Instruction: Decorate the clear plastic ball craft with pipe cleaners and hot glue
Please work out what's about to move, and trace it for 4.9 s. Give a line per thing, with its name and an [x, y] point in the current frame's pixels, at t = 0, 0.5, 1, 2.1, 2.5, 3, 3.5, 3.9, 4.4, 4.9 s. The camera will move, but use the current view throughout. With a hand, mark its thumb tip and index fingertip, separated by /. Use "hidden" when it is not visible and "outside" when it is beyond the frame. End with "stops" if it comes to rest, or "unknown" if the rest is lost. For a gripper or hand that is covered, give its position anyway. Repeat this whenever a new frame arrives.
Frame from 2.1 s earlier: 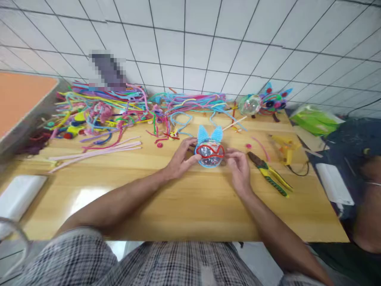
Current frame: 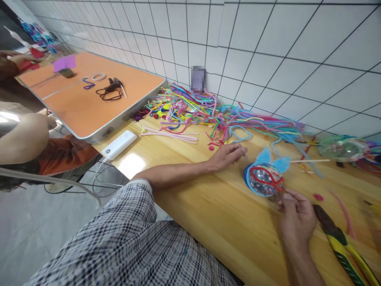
long pink pipe cleaner: hidden hidden hidden [283, 195] [277, 209] [266, 226] [272, 223] [262, 222] [261, 234] [271, 222]
left hand: [252, 148]/[242, 157] [204, 104]/[197, 113] [180, 97]/[179, 97] [277, 206]/[264, 202] [277, 223]/[263, 211] [269, 204]/[257, 203] [265, 206]/[266, 204] [276, 228]/[261, 222] [272, 225]/[264, 230] [273, 240]/[277, 228]
right hand: [282, 189]/[285, 191] [284, 191]/[283, 190] [279, 188]/[281, 189] [305, 198]/[282, 186] [290, 198]/[287, 203] [264, 205]/[263, 203] [273, 216]/[271, 208] [260, 229]/[266, 223] [259, 232]/[259, 232] [282, 227]/[276, 229]

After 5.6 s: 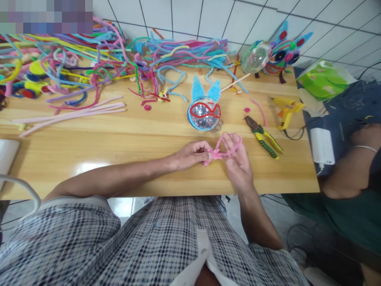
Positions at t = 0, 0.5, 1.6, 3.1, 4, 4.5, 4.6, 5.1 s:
long pink pipe cleaner: [221, 153] [223, 153] [215, 152] [217, 149] [217, 158] [224, 162] [223, 159] [227, 157]
left hand: [218, 156]/[209, 156] [214, 161]/[210, 160] [216, 152]/[207, 155] [215, 153]/[214, 157] [219, 154]/[216, 160] [219, 170]/[215, 177] [219, 161]/[213, 169] [220, 169]/[207, 177]
right hand: [225, 157]/[228, 135] [228, 156]/[243, 131] [220, 154]/[220, 158] [217, 154]/[218, 164] [220, 178]/[221, 179] [242, 144]/[241, 150] [236, 149]/[236, 157] [265, 149]/[265, 159]

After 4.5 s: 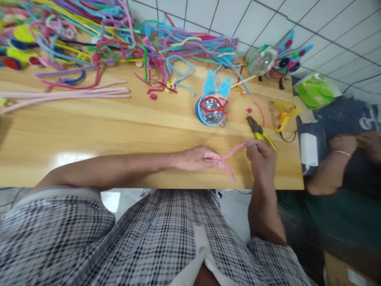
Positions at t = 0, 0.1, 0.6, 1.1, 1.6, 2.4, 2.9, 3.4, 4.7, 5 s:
long pink pipe cleaner: [227, 157] [226, 155] [231, 153] [225, 147] [236, 166] [238, 134] [229, 130] [229, 141] [220, 131] [237, 141]
short pink pipe cleaner: hidden hidden hidden hidden hidden hidden hidden hidden [189, 183] [195, 172]
left hand: [224, 165]/[218, 171] [225, 156]/[217, 164] [226, 163]/[210, 171] [216, 132]/[220, 141] [224, 178]/[209, 180] [225, 113]/[216, 130] [224, 108]/[241, 129] [226, 137]/[225, 142] [216, 154]/[214, 154] [224, 151]/[220, 153]
right hand: [245, 142]/[242, 148] [239, 147]/[237, 154] [269, 147]/[266, 156] [245, 171]/[244, 177] [287, 149]/[289, 159] [288, 158]/[286, 160] [263, 159]/[267, 154] [229, 145]/[230, 150] [228, 146]/[227, 151] [233, 141]/[233, 146]

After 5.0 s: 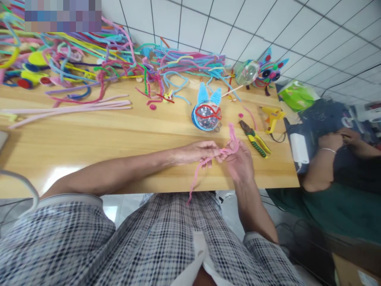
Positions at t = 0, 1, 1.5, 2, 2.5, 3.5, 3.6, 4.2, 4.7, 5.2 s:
long pink pipe cleaner: [232, 143] [271, 137] [236, 148] [216, 146] [212, 145] [217, 149] [216, 154] [215, 156] [209, 156] [211, 155]
short pink pipe cleaner: [196, 175] [200, 175] [194, 163] [181, 142] [166, 119] stops
left hand: [222, 152]/[218, 155] [223, 164]/[218, 165] [224, 138]/[212, 141] [209, 105]/[196, 107] [220, 139]/[209, 143] [217, 141]/[209, 145] [221, 147]/[211, 150] [222, 147]/[215, 156] [217, 149]/[211, 154] [213, 152]/[212, 151]
right hand: [228, 142]/[229, 147] [253, 138]/[256, 149] [246, 145]/[246, 150] [228, 147]/[227, 148] [219, 150]/[218, 155] [230, 153]/[226, 152] [223, 158]/[218, 156] [218, 157]/[215, 165] [212, 157]/[214, 160] [215, 153]/[218, 155]

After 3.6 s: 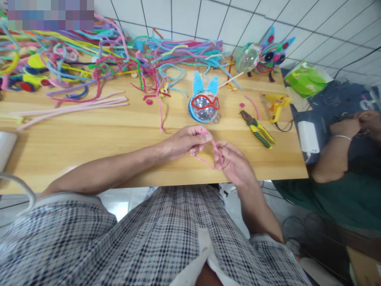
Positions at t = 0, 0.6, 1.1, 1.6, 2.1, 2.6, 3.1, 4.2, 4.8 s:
long pink pipe cleaner: [213, 145] [211, 147] [207, 148] [209, 148] [212, 151] [214, 151] [218, 153] [222, 157] [223, 148]
left hand: [218, 138]/[208, 142] [217, 137]/[211, 147] [214, 140]/[209, 146] [211, 144]/[210, 143] [217, 144]/[211, 147] [221, 153]/[211, 154] [214, 161]/[205, 163] [209, 171]/[197, 171] [218, 166]/[205, 167]
right hand: [220, 148]/[216, 148] [215, 148]/[214, 157] [210, 149]/[213, 152] [214, 145]/[216, 147] [214, 150]/[218, 156] [217, 143]/[218, 147] [249, 136]/[250, 141] [256, 124]/[257, 132] [228, 148]/[221, 142]

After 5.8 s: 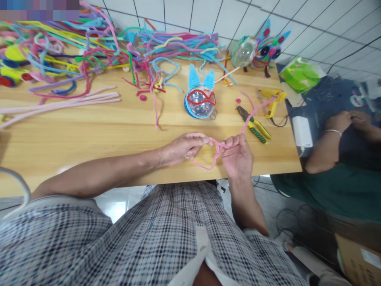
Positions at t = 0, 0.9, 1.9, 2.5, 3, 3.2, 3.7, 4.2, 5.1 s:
long pink pipe cleaner: [225, 145] [217, 150] [223, 146] [228, 148] [231, 145] [237, 144] [243, 143] [247, 144] [213, 142]
left hand: [213, 141]/[211, 147] [209, 148]/[204, 152] [214, 141]/[213, 154] [215, 147]/[212, 149] [211, 142]/[202, 145] [205, 133]/[200, 138] [193, 122]/[192, 126] [215, 157]/[212, 144] [205, 139]/[203, 149]
right hand: [245, 133]/[234, 145] [210, 149]/[208, 149] [220, 145]/[217, 154] [234, 139]/[233, 149] [245, 133]/[239, 139] [250, 130]/[242, 138] [268, 131]/[258, 143] [238, 135]/[229, 150] [232, 136]/[223, 143]

